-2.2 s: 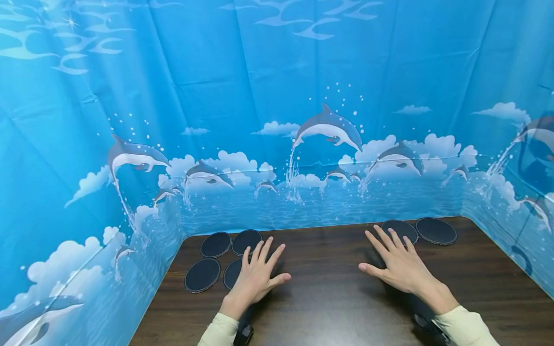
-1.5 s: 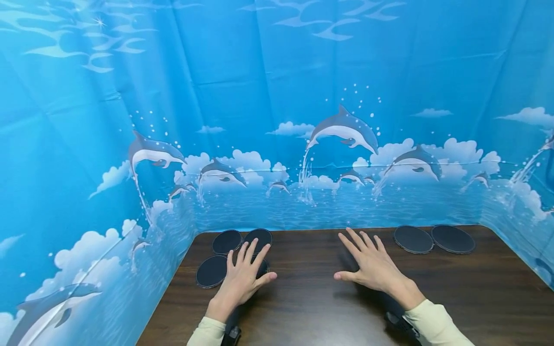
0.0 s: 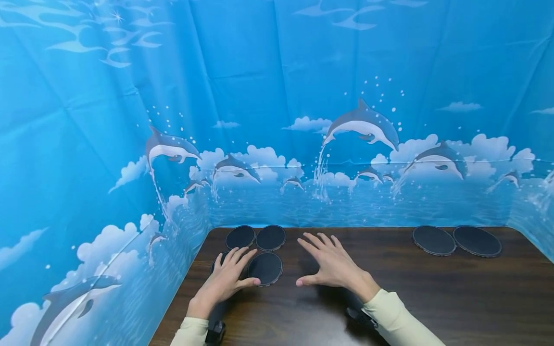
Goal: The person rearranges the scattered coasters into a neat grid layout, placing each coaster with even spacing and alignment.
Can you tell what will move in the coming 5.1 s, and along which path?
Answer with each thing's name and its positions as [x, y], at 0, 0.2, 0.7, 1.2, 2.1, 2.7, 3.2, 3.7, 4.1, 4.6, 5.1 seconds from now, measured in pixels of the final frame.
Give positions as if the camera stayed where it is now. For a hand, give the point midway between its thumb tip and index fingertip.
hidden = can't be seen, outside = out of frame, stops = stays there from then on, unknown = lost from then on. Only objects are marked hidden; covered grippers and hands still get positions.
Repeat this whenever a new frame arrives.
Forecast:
round black coaster: [266, 269] [266, 269] [266, 269] [266, 269] [266, 269] [265, 270] [268, 267] [290, 257] [314, 255] [327, 260] [324, 265]
left hand: [251, 265] [251, 266] [249, 271] [252, 272] [250, 270] [251, 273] [254, 269] [275, 259] [298, 256] [311, 260] [308, 266]
right hand: [291, 260] [286, 261] [276, 264] [266, 267] [270, 272] [268, 271] [269, 268] [291, 258] [316, 258] [329, 262] [326, 267]

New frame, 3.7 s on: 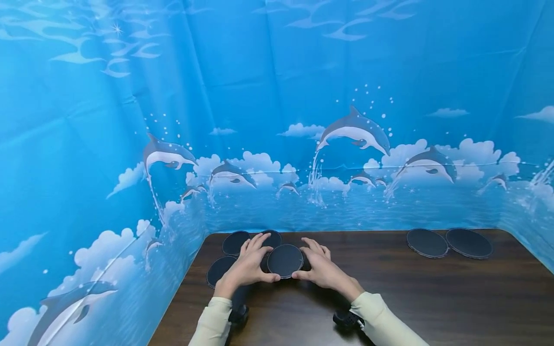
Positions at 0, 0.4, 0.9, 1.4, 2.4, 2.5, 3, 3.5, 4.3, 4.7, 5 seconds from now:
round black coaster: [285, 260] [309, 258] [322, 263] [319, 268] stops
left hand: [271, 263] [294, 260] [306, 263] [304, 269] [305, 272] [305, 272] [305, 271] [308, 261] [355, 248] [375, 241] [393, 242]
right hand: [287, 262] [311, 261] [324, 265] [322, 270] [322, 273] [321, 273] [323, 270] [343, 259] [403, 245] [419, 243] [427, 243]

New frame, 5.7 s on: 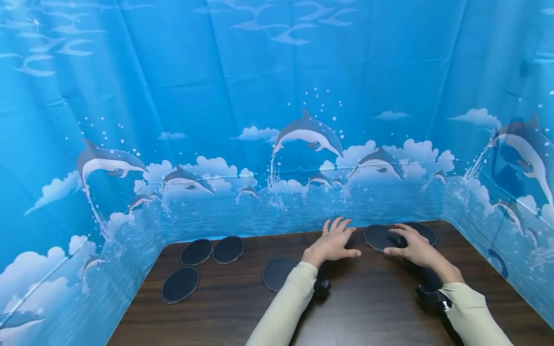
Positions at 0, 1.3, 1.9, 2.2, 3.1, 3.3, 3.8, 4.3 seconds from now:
round black coaster: [381, 237] [381, 237] [381, 237] [380, 237] [372, 232] [369, 232] [349, 242] [331, 252]
right hand: [379, 241] [385, 240] [384, 241] [383, 240] [376, 235] [373, 235] [353, 244] [334, 254]

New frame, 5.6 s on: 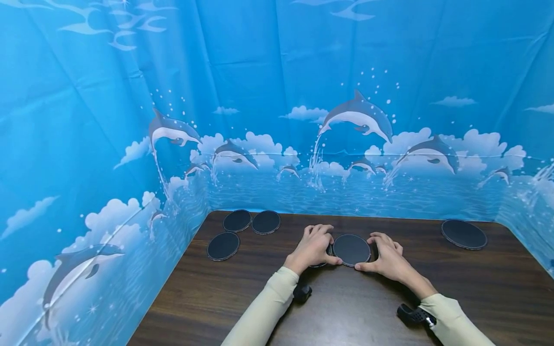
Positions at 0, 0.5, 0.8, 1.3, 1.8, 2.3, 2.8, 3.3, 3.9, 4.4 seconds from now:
left hand: [330, 254] [330, 255] [330, 255] [330, 254] [337, 238] [380, 227] [395, 228] [408, 224] [433, 225] [436, 231]
right hand: [354, 253] [354, 254] [354, 254] [356, 252] [382, 247] [430, 244] [451, 246] [466, 245] [473, 243] [473, 242]

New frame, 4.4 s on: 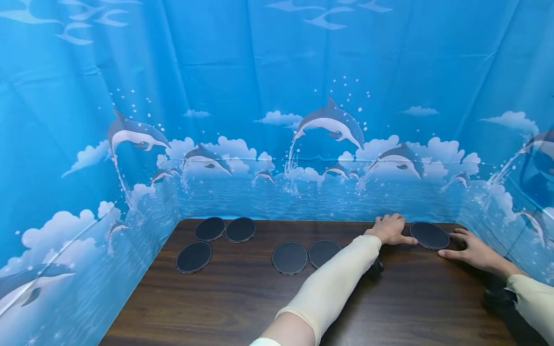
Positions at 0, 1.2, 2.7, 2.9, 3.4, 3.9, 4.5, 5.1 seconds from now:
round black coaster: [429, 235] [429, 236] [390, 240] [382, 245] [370, 244] [366, 254] [365, 259] [365, 259]
left hand: [405, 233] [408, 242] [369, 246] [361, 249] [348, 250] [345, 259] [344, 266] [345, 265]
right hand: [438, 242] [435, 241] [397, 242] [389, 246] [377, 246] [372, 257] [371, 266] [371, 265]

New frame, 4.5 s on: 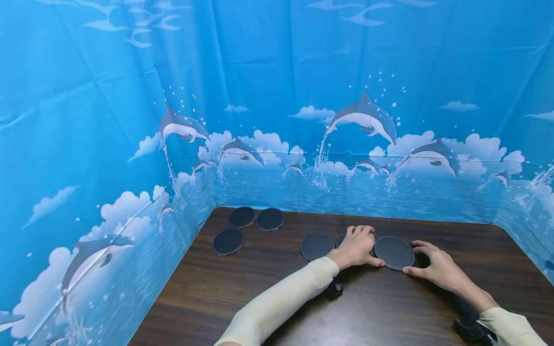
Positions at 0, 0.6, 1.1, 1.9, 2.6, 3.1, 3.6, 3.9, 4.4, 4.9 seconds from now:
left hand: [372, 259] [373, 258] [370, 259] [341, 240] [291, 234] [277, 224] [269, 221] [265, 220] [259, 221] [259, 222]
right hand: [399, 261] [399, 260] [398, 260] [389, 248] [343, 230] [314, 220] [304, 221] [293, 220] [276, 221] [273, 223]

